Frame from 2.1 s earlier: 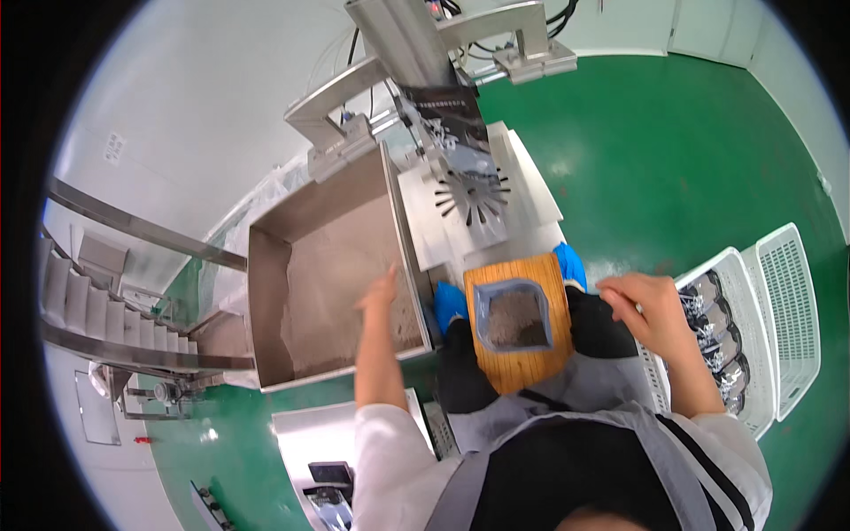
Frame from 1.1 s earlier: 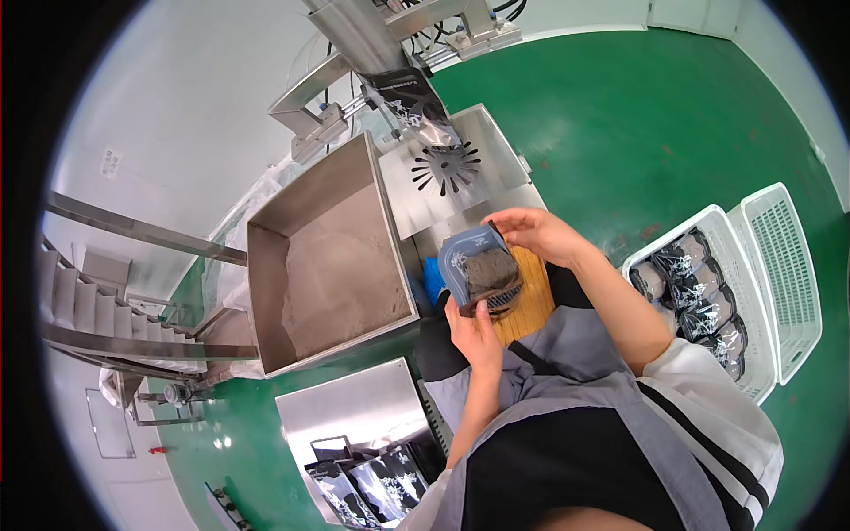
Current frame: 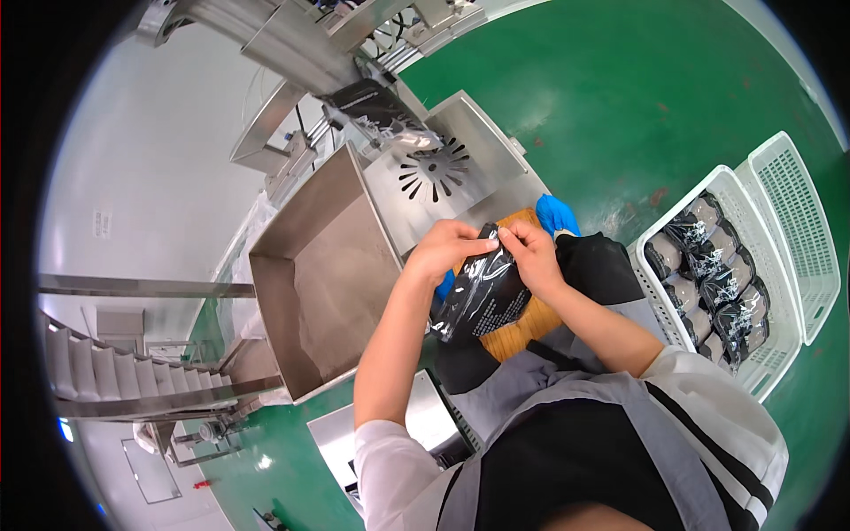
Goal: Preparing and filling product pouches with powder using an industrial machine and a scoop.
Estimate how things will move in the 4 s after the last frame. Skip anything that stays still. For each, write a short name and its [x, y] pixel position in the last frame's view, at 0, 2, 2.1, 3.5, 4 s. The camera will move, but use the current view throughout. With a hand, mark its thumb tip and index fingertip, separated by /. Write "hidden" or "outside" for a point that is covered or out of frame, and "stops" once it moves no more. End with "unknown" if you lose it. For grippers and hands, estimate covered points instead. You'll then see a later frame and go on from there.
black printed powder pouch: [481, 289] [719, 344] [740, 343] [744, 331] hidden
left hand: [490, 245]/[486, 245] [568, 317]/[568, 310] [588, 312]/[577, 302] [440, 444]/[411, 456] [462, 479]/[465, 489]
right hand: [505, 233]/[508, 245] [671, 355]/[679, 343] [690, 356]/[696, 344] [743, 289]/[739, 285] [632, 263]/[622, 249]

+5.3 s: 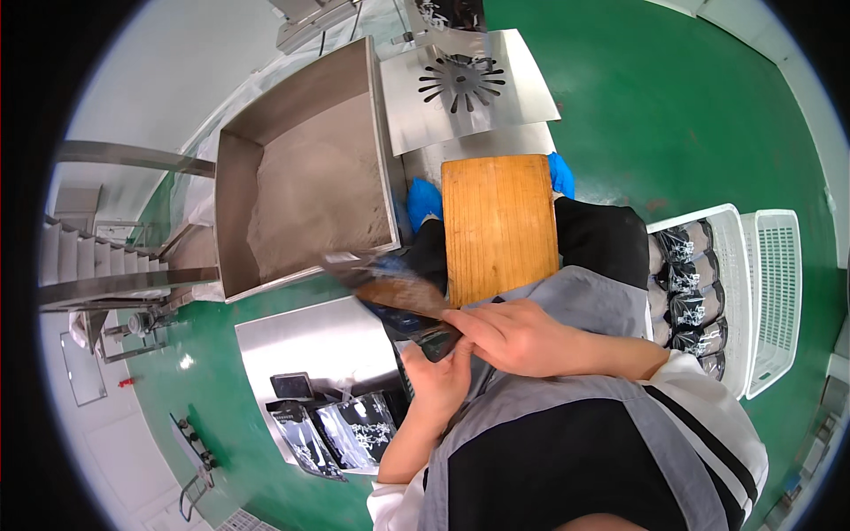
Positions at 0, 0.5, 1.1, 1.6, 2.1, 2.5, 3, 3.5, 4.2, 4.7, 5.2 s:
black printed powder pouch: [454, 27] [454, 27] [454, 27] [454, 27] [454, 27] [454, 27] [454, 27] [467, 40] [525, 218] stops
black printed powder pouch: [396, 300] [445, 238] [505, 234] [526, 206] [489, 197] [587, 82] [550, 106] [575, 144] [665, 229] [512, 56] [528, 74]
left hand: [473, 330]/[465, 325] [444, 315]/[443, 331] [551, 325]/[548, 327] [539, 253]/[519, 233] [394, 125]/[410, 137] [398, 82]/[404, 94] [432, 102]/[407, 85] [508, 102]/[454, 83] [447, 242]/[426, 205] [445, 45]/[447, 46] outside
right hand: [480, 342]/[455, 311] [475, 275]/[475, 261] [445, 197]/[445, 186] [441, 229]/[438, 175] [606, 281]/[589, 220] [643, 152]/[657, 132] [495, 48]/[506, 28] [473, 48]/[496, 46] [597, 182]/[596, 179] outside/[494, 0] [495, 39]/[506, 35]

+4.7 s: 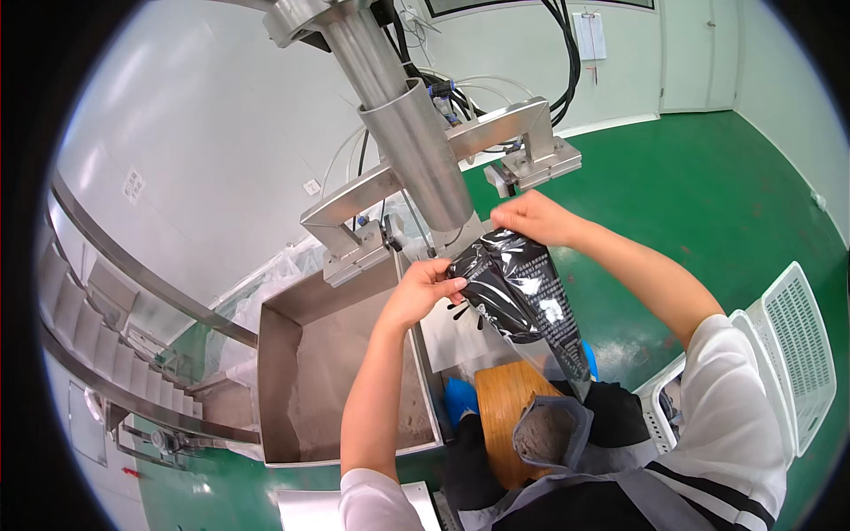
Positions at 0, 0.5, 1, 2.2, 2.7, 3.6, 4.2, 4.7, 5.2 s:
black printed powder pouch: [551, 433] [551, 433] [551, 433] [551, 433] [551, 433] [546, 429] [521, 441] stops
black printed powder pouch: [525, 299] [538, 321] [542, 323] [446, 242] [449, 241] [450, 229] stops
left hand: [468, 283]/[469, 282] [468, 207]/[418, 203] [404, 201]/[440, 176] [428, 238]/[428, 227] [385, 272]/[398, 268] [591, 463]/[567, 452] [502, 468]/[492, 455] [479, 465]/[482, 455] [474, 440]/[483, 441]
right hand: [497, 215]/[500, 229] [508, 273]/[516, 265] [505, 269]/[516, 262] [467, 251]/[478, 254] [470, 252]/[486, 261] [523, 419]/[506, 414] [556, 425]/[541, 415] [547, 396]/[544, 404] [542, 391]/[547, 407]

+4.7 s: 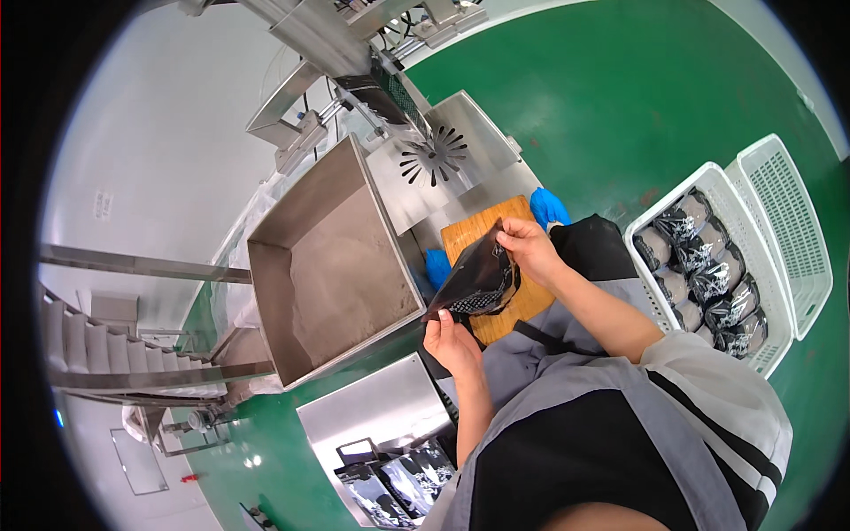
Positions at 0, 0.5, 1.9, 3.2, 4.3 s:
black printed powder pouch: [478, 279] [480, 281] [482, 289] [479, 233] [686, 210]
left hand: [447, 311]/[448, 301] [435, 284]/[446, 287] [437, 320]/[437, 322] [442, 234]/[442, 234] [698, 228]/[688, 219]
right hand: [500, 232]/[499, 240] [496, 229]/[505, 246] [504, 238]/[514, 246] [544, 223]/[538, 220] [696, 258]/[687, 253]

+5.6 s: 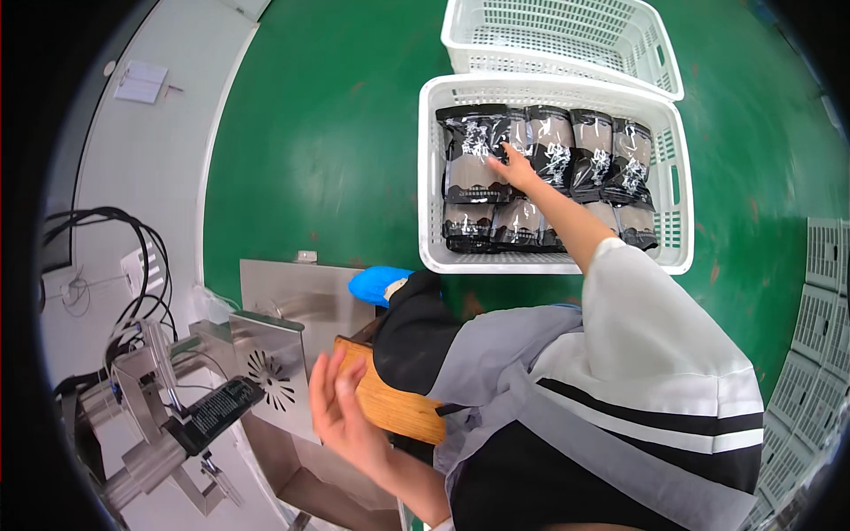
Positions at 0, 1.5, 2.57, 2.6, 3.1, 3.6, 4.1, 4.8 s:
black printed powder pouch: hidden [521, 522] outside [345, 513] [285, 445] [319, 479] [323, 471] [344, 439]
left hand: [346, 377]/[329, 353] [505, 530]/outside outside outside [284, 455]/[297, 447] [350, 488]/[352, 478] [360, 458]/[334, 453] [419, 457]/[390, 452]
right hand: [491, 163]/[506, 143] [447, 167]/[440, 160] [373, 493]/[357, 505] [353, 481]/[339, 491] [270, 427]/[270, 420] [371, 488]/[359, 466] [350, 445]/[343, 453] [347, 427]/[322, 423]

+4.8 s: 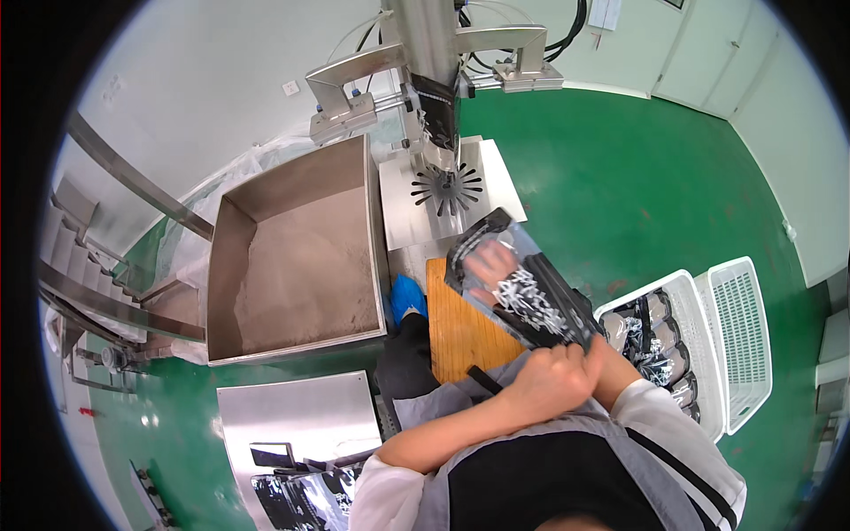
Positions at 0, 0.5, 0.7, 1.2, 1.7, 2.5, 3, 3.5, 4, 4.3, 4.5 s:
black printed powder pouch: [437, 122] [437, 122] [437, 122] [438, 143] [447, 166] [484, 293] stops
black printed powder pouch: [521, 285] [531, 277] [541, 251] [519, 246] [569, 264] [575, 237] [457, 172] [451, 134] [441, 126] stops
left hand: [582, 363]/[594, 337] [464, 232]/[472, 233] [393, 163]/[393, 165] [445, 202]/[426, 184] [478, 214]/[442, 196] [425, 237]/[420, 207] [431, 129]/[426, 131] [413, 142]/[406, 126] [380, 194]/[384, 199] [509, 339]/[487, 318] [508, 335]/[487, 339]
right hand: [491, 283]/[489, 255] [559, 289]/[577, 278] [543, 203]/[563, 205] [466, 164]/[481, 156] [469, 183]/[485, 184] [508, 194]/[510, 194] [471, 109]/[478, 98] [472, 134]/[483, 141] [471, 149]/[474, 152] [460, 289]/[443, 280] [455, 263]/[458, 263]

